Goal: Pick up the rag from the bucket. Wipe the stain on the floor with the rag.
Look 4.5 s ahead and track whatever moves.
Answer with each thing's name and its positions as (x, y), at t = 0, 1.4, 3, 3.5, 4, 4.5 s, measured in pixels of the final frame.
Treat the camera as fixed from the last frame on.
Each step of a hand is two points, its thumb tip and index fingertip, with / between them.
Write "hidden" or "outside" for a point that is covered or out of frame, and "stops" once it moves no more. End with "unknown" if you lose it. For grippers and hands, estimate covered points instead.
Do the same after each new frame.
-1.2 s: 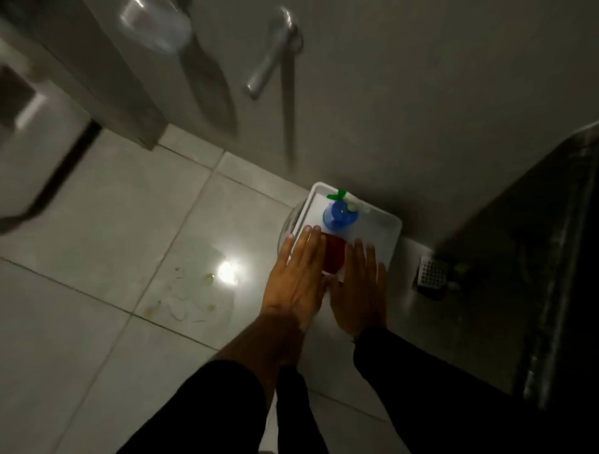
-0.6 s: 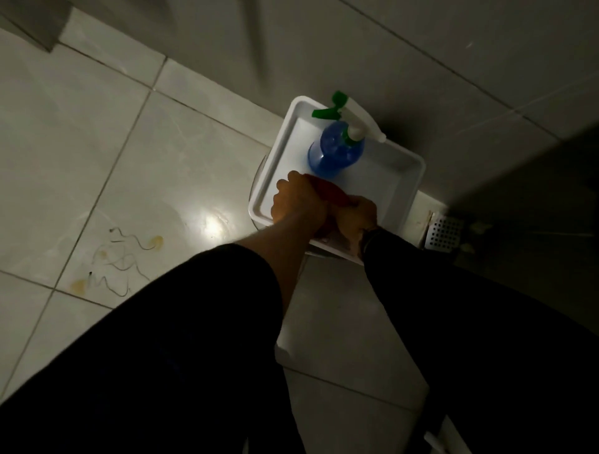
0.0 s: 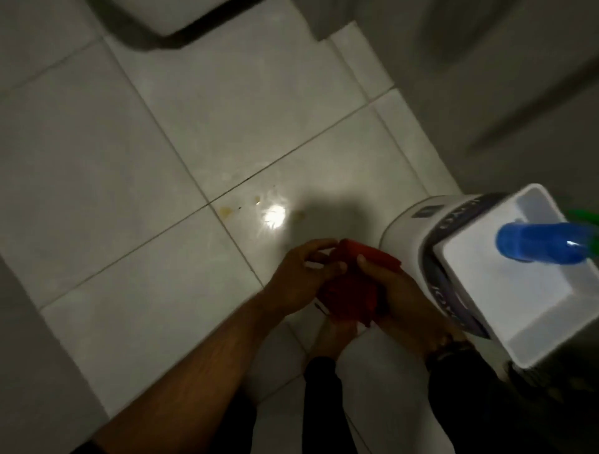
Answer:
red rag: (354, 282) (258, 250) (268, 182) (245, 205) (302, 234) (219, 217)
left hand: (344, 261)/(338, 239) (200, 263)/(181, 248) stops
right hand: (355, 260)/(340, 254) (252, 261)/(247, 239) (257, 192)/(267, 170) (231, 214)/(234, 192) (295, 242)/(302, 219) (220, 225)/(212, 204)

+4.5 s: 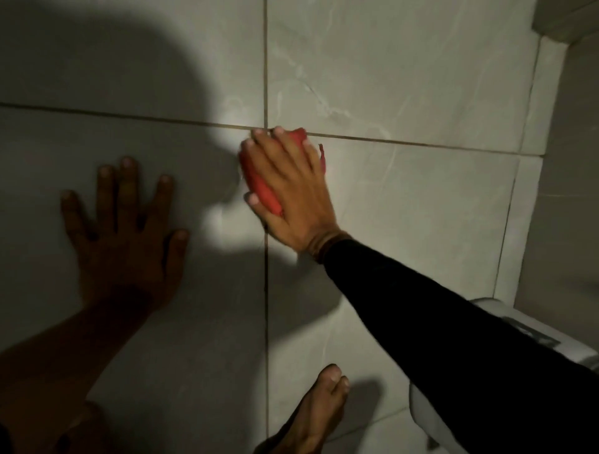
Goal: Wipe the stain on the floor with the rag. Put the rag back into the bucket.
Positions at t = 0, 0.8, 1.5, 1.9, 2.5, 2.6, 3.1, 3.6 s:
red rag: (278, 170) (341, 252) (413, 227) (282, 198) outside outside outside outside
left hand: (175, 231)/(154, 175) (175, 229)/(154, 174) (177, 228)/(152, 173) (173, 227)/(154, 174) outside/(503, 399) outside outside outside
right hand: (268, 183)/(275, 136) (307, 261)/(336, 235) (398, 224)/(426, 218) (253, 200)/(289, 175) outside/(537, 426) outside outside outside

